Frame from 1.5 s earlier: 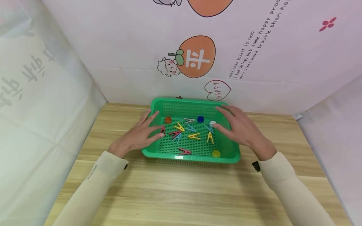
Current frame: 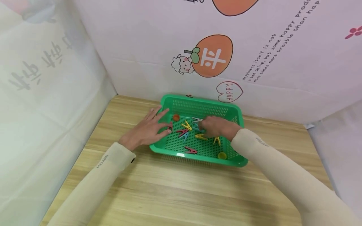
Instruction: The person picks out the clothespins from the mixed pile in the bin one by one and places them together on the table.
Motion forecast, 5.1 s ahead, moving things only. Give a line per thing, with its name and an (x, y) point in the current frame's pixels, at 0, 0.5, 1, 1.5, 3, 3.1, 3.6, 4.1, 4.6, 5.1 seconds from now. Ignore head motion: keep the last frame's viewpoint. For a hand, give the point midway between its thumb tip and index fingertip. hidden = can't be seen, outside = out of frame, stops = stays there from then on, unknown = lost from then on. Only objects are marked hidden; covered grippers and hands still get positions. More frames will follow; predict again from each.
yellow clothespin: (201, 137) (200, 137) (202, 135) (209, 130) (251, 135) (255, 136) (267, 146) (262, 156) (255, 160) (251, 162)
right hand: (205, 135) (205, 140) (208, 138) (214, 132) (255, 138) (258, 140) (270, 150) (264, 159) (257, 163) (253, 166)

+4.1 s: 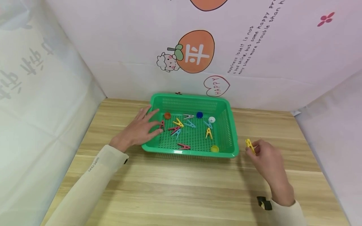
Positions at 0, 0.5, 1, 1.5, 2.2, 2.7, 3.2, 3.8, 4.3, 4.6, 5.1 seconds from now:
yellow clothespin: (250, 146) (244, 151) (241, 153) stops
right hand: (253, 149) (247, 154) (244, 156) (243, 157) (249, 147) (250, 136) (235, 125) (223, 115) (209, 111) (202, 112) (192, 114)

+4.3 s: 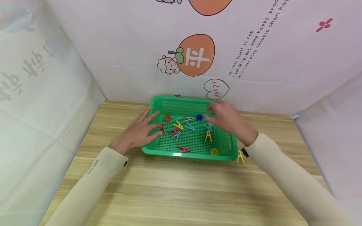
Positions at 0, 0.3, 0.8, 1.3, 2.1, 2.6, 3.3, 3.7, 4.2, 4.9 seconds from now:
yellow clothespin: (179, 126) (179, 126) (179, 126) (179, 126) (179, 126) (178, 127) (179, 126) (180, 127) (180, 123) (187, 117)
right hand: (209, 114) (202, 114) (192, 117) (185, 118) (181, 124) (181, 126) (181, 126) (182, 127) (183, 125) (189, 120)

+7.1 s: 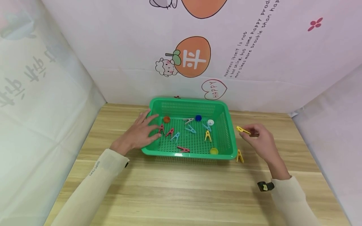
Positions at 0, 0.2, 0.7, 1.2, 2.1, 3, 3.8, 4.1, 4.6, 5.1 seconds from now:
yellow clothespin: (243, 131) (246, 135) (251, 145) (251, 151) (250, 155) (249, 157) stops
right hand: (245, 132) (248, 136) (253, 146) (254, 153) (253, 156) (255, 153) (250, 135) (244, 127) (229, 117) (213, 113)

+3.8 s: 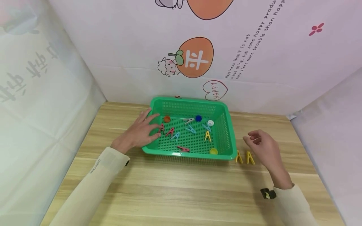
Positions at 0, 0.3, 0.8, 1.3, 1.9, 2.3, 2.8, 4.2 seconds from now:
right hand: (250, 137) (244, 128) (230, 118) (214, 113) (202, 113) (196, 115) (191, 118) (183, 124)

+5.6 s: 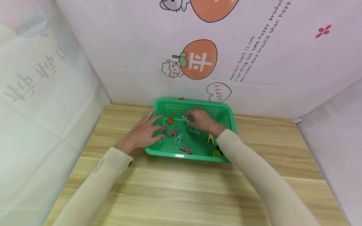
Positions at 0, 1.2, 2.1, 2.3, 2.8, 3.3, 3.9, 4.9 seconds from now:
gray clothespin: (187, 119) (196, 115) (214, 118) (219, 120) (236, 125) (247, 134) (259, 146) (266, 160)
right hand: (189, 121) (199, 118) (218, 121) (224, 122) (239, 126) (251, 135) (262, 148) (269, 162)

